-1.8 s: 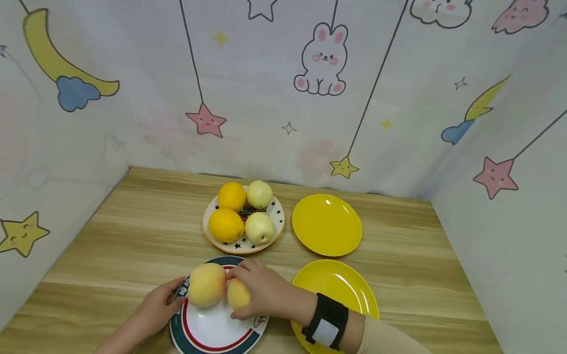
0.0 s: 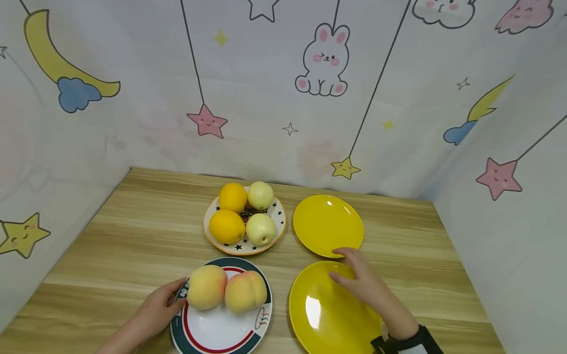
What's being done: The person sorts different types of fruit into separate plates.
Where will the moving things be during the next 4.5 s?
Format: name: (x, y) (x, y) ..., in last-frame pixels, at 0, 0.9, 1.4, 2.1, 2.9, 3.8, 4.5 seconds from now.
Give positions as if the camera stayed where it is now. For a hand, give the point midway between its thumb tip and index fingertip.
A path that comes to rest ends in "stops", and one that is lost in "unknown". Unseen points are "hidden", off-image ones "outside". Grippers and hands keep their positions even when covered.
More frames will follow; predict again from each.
left hand: (185, 286) (185, 285) (186, 285) (185, 285) (178, 272) (208, 223) (237, 213)
right hand: (325, 260) (366, 288) (366, 298) stops

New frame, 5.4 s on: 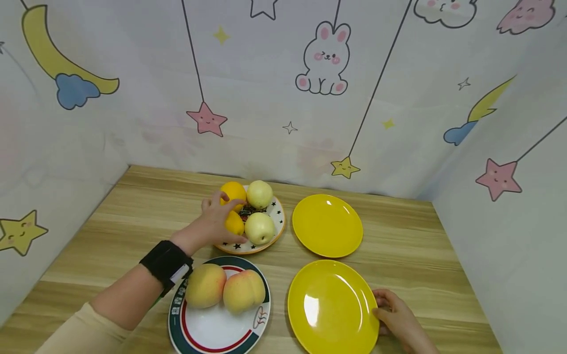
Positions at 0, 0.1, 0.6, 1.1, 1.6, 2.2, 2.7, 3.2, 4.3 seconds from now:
orange: (228, 225) (228, 225) (228, 225) (227, 225) (227, 222) (227, 220) (232, 213) (253, 214) (304, 251)
left hand: (242, 220) (241, 222) (239, 226) (236, 227) (235, 225) (235, 223) (241, 216) (261, 218) (312, 258)

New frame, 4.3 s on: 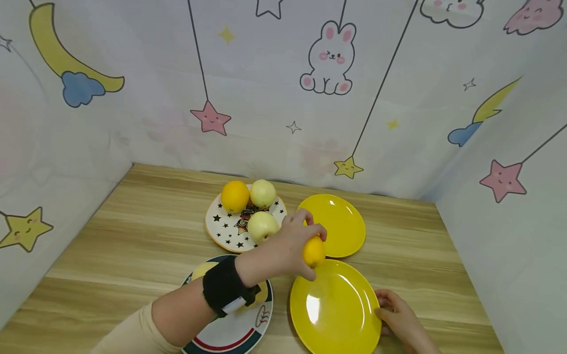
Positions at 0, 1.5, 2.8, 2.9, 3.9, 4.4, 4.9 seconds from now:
orange: (307, 251) (346, 330) (340, 336) (340, 335) (331, 331) stops
left hand: (315, 257) (357, 340) (356, 344) (356, 345) (369, 329) (359, 287) (320, 239)

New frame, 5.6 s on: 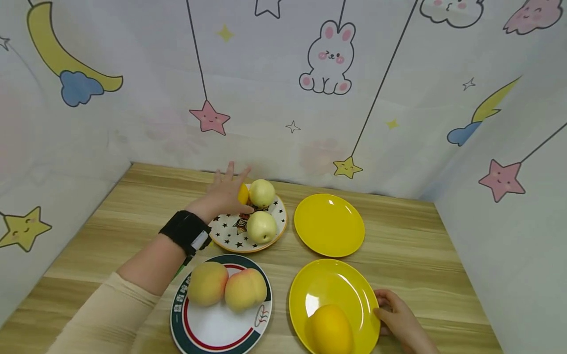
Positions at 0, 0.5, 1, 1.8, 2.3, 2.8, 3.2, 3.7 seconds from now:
orange: (237, 195) (237, 195) (238, 194) (229, 193) (237, 183) (256, 185) (318, 235) (343, 279)
left hand: (248, 188) (246, 193) (246, 196) (236, 196) (244, 187) (265, 189) (323, 241) (346, 287)

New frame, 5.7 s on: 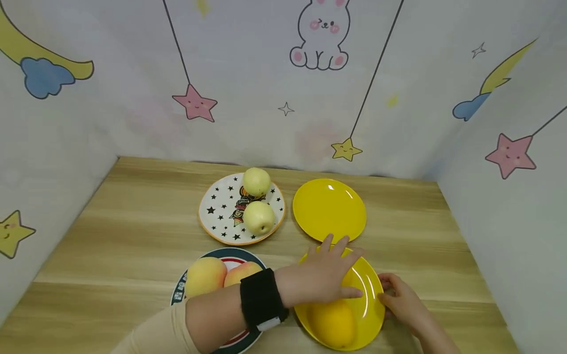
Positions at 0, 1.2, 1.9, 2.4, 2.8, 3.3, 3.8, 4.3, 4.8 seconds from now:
pale green pear: (259, 218) (259, 218) (259, 218) (262, 217) (265, 217) (266, 211) (273, 208) (287, 208) (310, 211)
left hand: (355, 266) (267, 201) (267, 207) (272, 219) (270, 220) (273, 217) (280, 214) (295, 213) (315, 216)
right hand: (368, 282) (371, 225) (356, 203) (354, 208) stops

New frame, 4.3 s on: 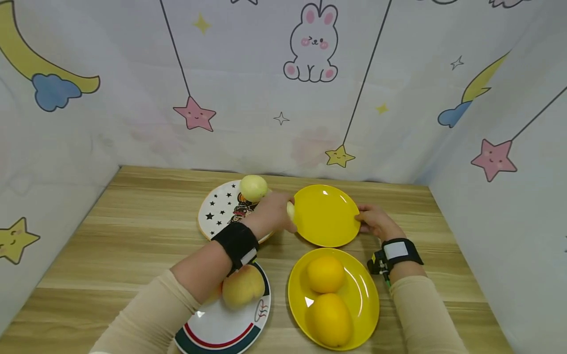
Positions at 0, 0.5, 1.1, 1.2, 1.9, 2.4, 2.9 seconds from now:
pale green pear: (283, 212) (305, 215) (315, 219) (316, 220) (317, 223) (317, 223) hidden
pale green pear: (253, 189) (253, 189) (253, 189) (253, 189) (266, 184) (274, 181) (347, 194)
left hand: (290, 216) (310, 219) (321, 221) (322, 220) (274, 179) (281, 181) (349, 194)

